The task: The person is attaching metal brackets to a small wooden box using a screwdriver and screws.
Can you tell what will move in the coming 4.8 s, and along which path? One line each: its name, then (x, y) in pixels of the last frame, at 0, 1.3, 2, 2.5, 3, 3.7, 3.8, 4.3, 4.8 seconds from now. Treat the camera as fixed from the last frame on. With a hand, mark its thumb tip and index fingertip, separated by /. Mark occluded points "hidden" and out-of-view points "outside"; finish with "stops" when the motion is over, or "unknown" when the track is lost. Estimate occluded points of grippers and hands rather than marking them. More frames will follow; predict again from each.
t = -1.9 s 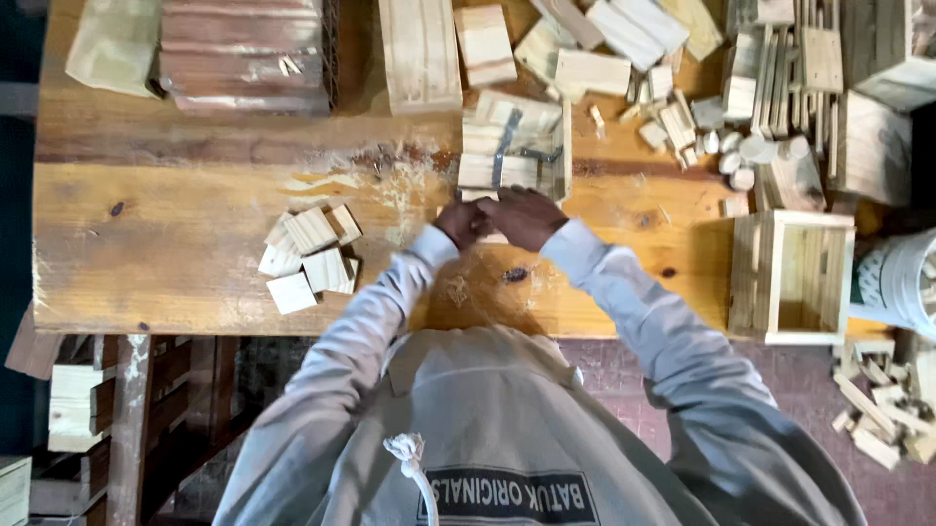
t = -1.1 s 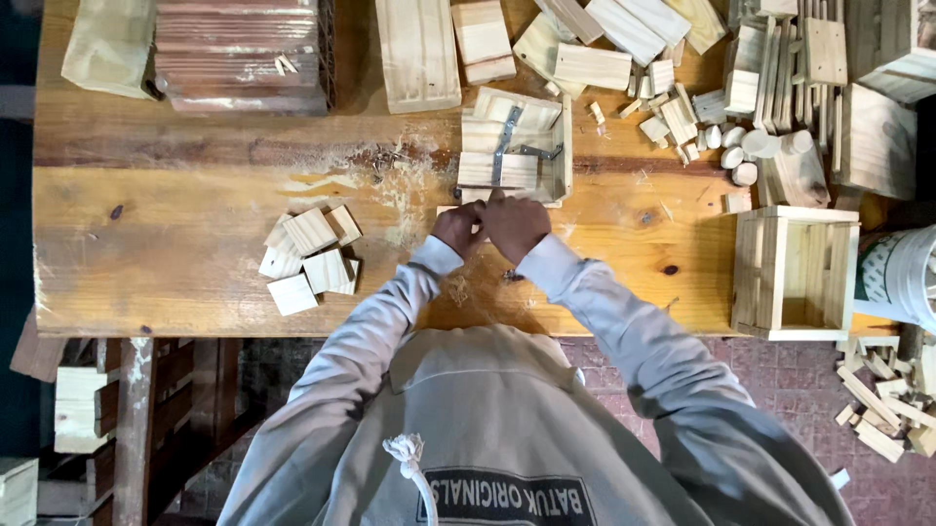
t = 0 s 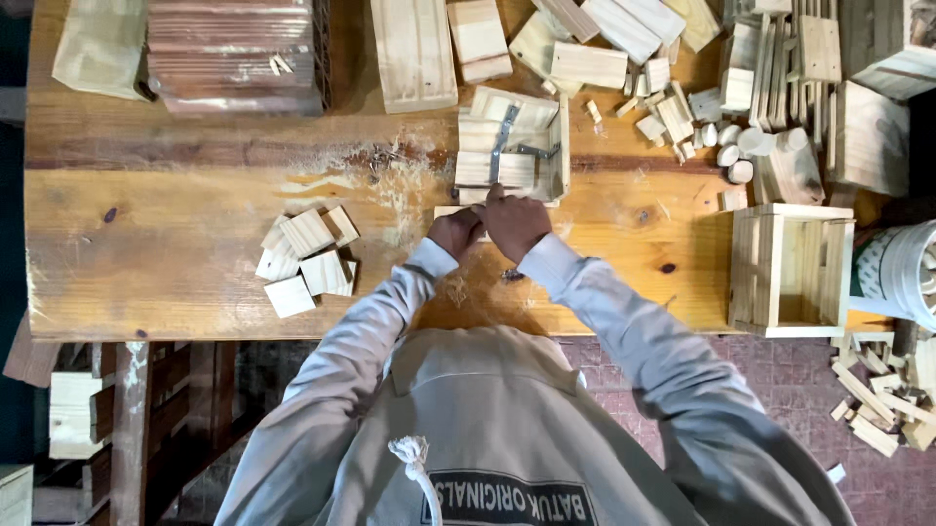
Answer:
right hand: (478, 207)/(501, 196) (476, 212)/(496, 204) (479, 214)/(479, 193) (495, 220)/(475, 201) (479, 215)/(488, 195) (495, 218)/(485, 212) (492, 220)/(481, 211) (469, 207)/(496, 207) (490, 223)/(485, 216)

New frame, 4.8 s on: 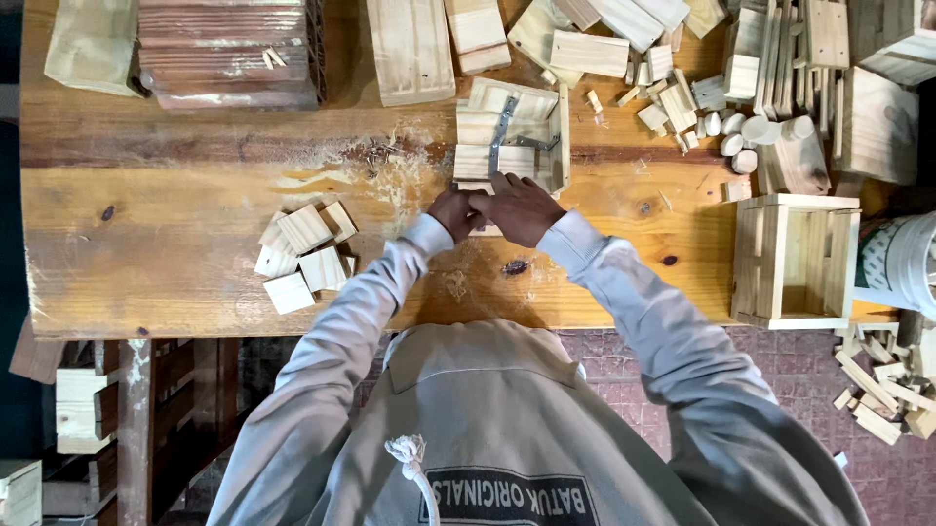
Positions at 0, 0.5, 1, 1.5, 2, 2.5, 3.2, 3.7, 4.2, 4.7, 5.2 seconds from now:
right hand: (491, 218)/(485, 211) (485, 207)/(495, 206) (476, 215)/(491, 198) (489, 218)/(484, 205) (480, 215)/(481, 197) (483, 217)/(477, 207) (481, 205)/(498, 209) (482, 213)/(474, 191) (494, 225)/(480, 210) (490, 206)/(508, 199) (489, 224)/(478, 204)

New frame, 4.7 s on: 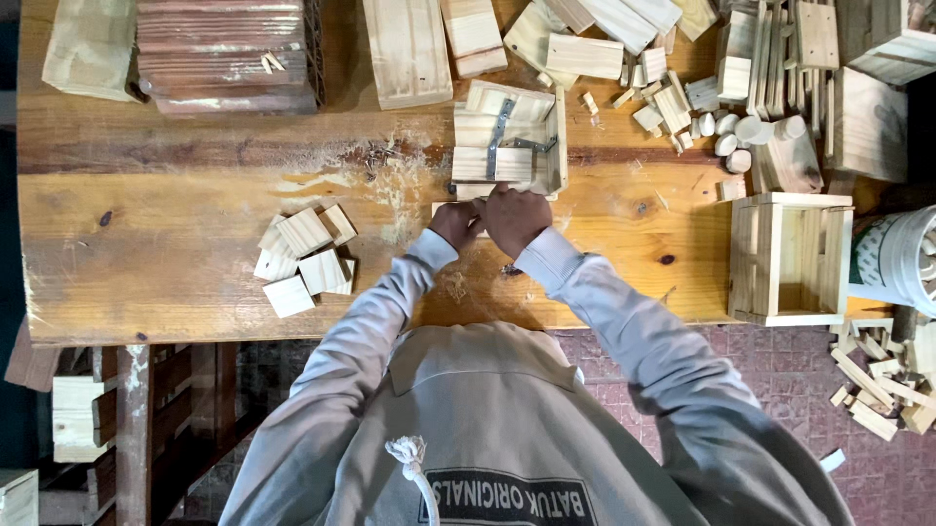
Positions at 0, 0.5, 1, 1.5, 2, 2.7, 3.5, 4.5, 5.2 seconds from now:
left hand: (483, 216)/(475, 225) (491, 229)/(474, 218) (485, 223)/(487, 219) (483, 225)/(473, 227) (482, 225)/(477, 216) (482, 219)/(481, 206) (486, 217)/(478, 219) stops
right hand: (488, 206)/(505, 199) (487, 225)/(475, 205) (490, 211)/(497, 201) (490, 226)/(472, 213) (477, 218)/(484, 214) (478, 220)/(491, 207) (472, 221)/(474, 197) (482, 212)/(487, 196) (482, 205)/(490, 186)

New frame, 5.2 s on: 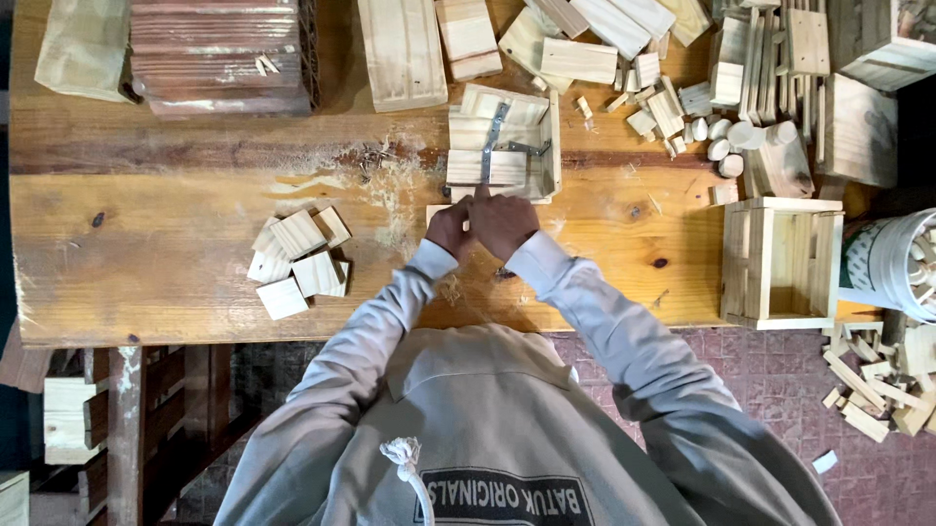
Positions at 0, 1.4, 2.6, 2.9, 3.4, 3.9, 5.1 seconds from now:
black and yellow screwdriver: hidden hidden (517, 216) (503, 225) (497, 227) (492, 220) (495, 199)
left hand: (480, 220)/(473, 223) (480, 226)/(477, 215) (476, 239)/(469, 232) (466, 229)/(466, 215) (461, 213)/(453, 208) (374, 170)/(364, 156) (403, 137)/(397, 142)
right hand: (479, 209)/(486, 190) (471, 225)/(476, 197) (501, 205)/(506, 201) (487, 219)/(489, 209) (481, 223)/(482, 206) (475, 221)/(480, 202) (480, 194)/(494, 178)

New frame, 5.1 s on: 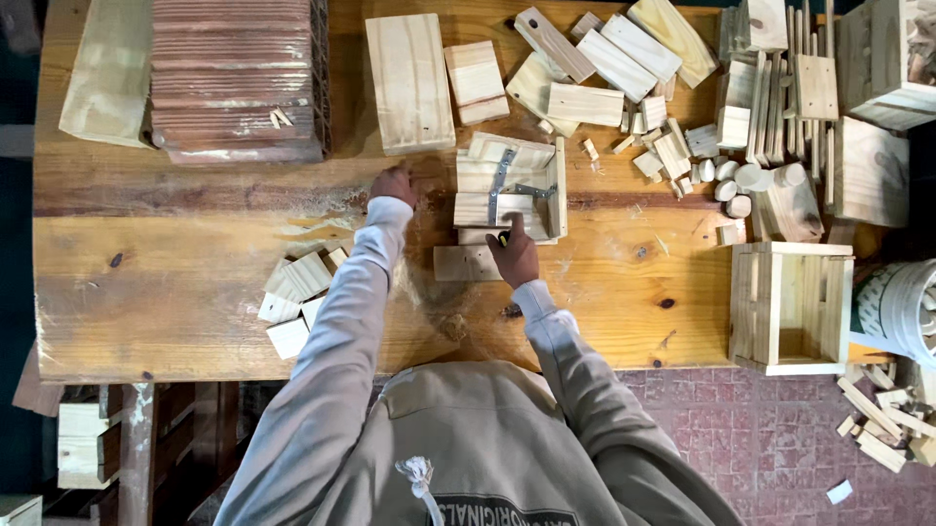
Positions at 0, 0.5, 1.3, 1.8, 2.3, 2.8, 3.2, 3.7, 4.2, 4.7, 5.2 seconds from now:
black and yellow screwdriver: (505, 243) (551, 243) (518, 284) (506, 246) (498, 230) (493, 232) (495, 231) (492, 236) hidden hidden hidden
wooden slat with metal bracket: (493, 210) (487, 212) (480, 259) (488, 268) (484, 263) (484, 261) (483, 262) (481, 261) (481, 263) (481, 261) (485, 268)
left hand: (414, 178)/(409, 182) (458, 284)/(448, 235) (446, 275)/(448, 234) (485, 275)/(485, 250) (489, 242)/(487, 238) (485, 241)/(483, 240) (487, 242)/(485, 241) (484, 244)/(479, 243) (488, 248)/(482, 242) (477, 239)/(482, 236) (494, 246)/(485, 249)
right hand: (489, 237)/(504, 221) (491, 233)/(504, 192) (486, 282)/(493, 241) (484, 238)/(497, 244) (471, 225)/(490, 226) (469, 225)/(486, 229) (473, 225)/(491, 230) (471, 230)/(490, 228) (479, 237)/(487, 237) (481, 245)/(484, 230) (494, 242)/(500, 254)

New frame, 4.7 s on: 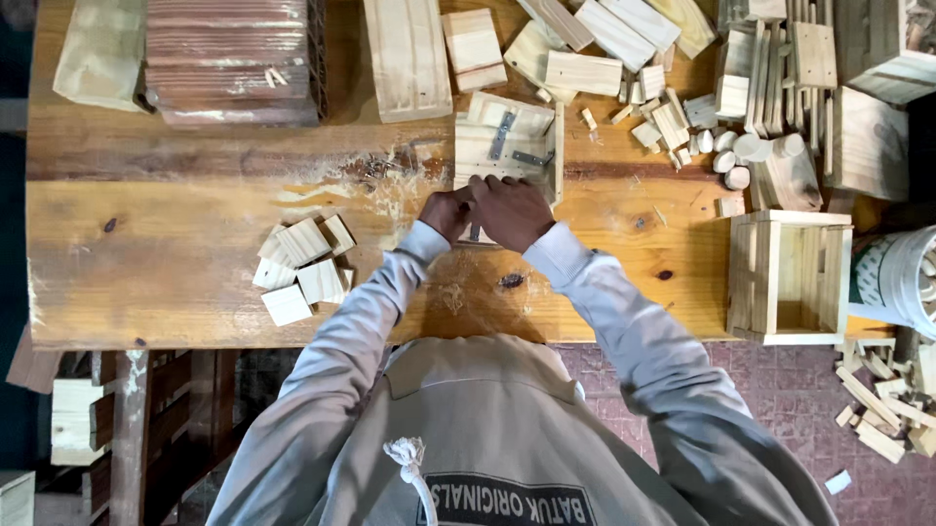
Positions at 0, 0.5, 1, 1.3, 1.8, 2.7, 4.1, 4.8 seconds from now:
right hand: (476, 202)/(479, 189) (489, 205)/(496, 217) (464, 207)/(488, 211) (458, 185)/(481, 204) (476, 192)/(484, 186) (481, 194)/(482, 188) (491, 201)/(496, 181) (474, 211)/(477, 202)

